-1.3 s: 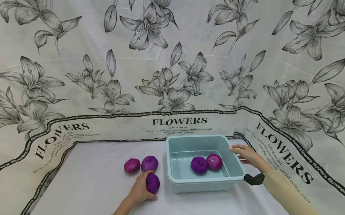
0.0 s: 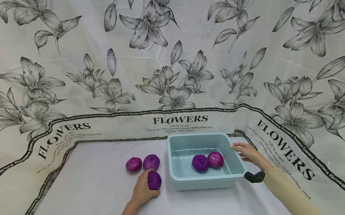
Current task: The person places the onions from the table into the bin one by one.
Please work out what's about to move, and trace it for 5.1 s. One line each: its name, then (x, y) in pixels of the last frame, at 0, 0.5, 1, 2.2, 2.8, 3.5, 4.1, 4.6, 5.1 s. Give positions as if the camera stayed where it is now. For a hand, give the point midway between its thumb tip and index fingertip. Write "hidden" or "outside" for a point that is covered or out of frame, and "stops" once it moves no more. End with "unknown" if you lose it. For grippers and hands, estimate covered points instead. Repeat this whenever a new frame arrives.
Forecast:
dark purple onion: (154, 180) (153, 179) (151, 165) (181, 150) (196, 146) (205, 135) (210, 144) (209, 147) (207, 149)
left hand: (163, 179) (162, 178) (161, 163) (191, 149) (206, 144) (213, 135) (217, 145) (215, 149) (213, 150)

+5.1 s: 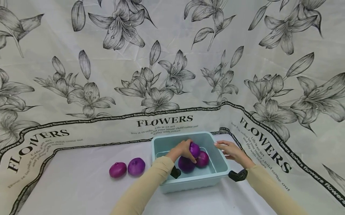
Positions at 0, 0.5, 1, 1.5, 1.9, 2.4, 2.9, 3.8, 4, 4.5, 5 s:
left hand: (199, 150) (197, 151) (195, 150) (189, 147) (183, 144) (171, 141) (159, 144) (138, 155) (133, 157) (123, 159) (121, 163)

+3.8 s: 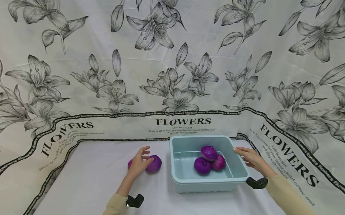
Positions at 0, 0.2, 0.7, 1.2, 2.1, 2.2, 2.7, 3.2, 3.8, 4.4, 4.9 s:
magenta onion: (133, 165) (133, 165) (133, 165) (133, 165) (136, 164) (136, 164) (137, 164) (137, 164) (138, 166) (135, 169) (135, 173)
left hand: (157, 152) (152, 154) (142, 155) (139, 158) (145, 159) (145, 160) (145, 161) (145, 163) (146, 165) (144, 167) (144, 170)

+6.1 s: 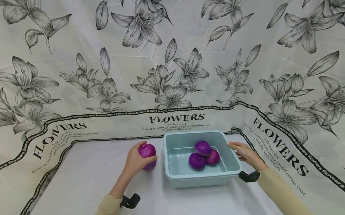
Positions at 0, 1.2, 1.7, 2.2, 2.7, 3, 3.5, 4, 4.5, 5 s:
magenta onion: (147, 151) (184, 137) (188, 142) (189, 147) (189, 149) (188, 150) (186, 153) (183, 157) (180, 158) (179, 157)
left hand: (157, 148) (194, 137) (198, 144) (198, 148) (198, 150) (197, 152) (193, 155) (190, 159) (189, 153) (195, 144)

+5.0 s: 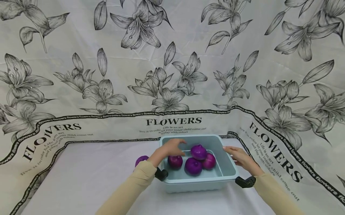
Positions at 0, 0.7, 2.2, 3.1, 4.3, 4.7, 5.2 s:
light purple onion: (142, 162) (142, 162) (144, 164) (146, 167) (147, 169) (145, 165) (145, 160)
left hand: (192, 148) (170, 138) (151, 164) (154, 167) (155, 168) (153, 164) (153, 156)

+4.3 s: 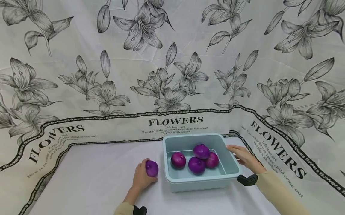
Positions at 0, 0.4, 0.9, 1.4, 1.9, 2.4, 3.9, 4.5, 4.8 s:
light purple onion: (151, 168) (149, 164) (149, 158) (158, 147) (174, 143) (186, 141) (191, 150) (188, 153) (187, 153)
left hand: (159, 168) (157, 163) (156, 155) (167, 144) (182, 140) (194, 139) (197, 150) (194, 151) (195, 148)

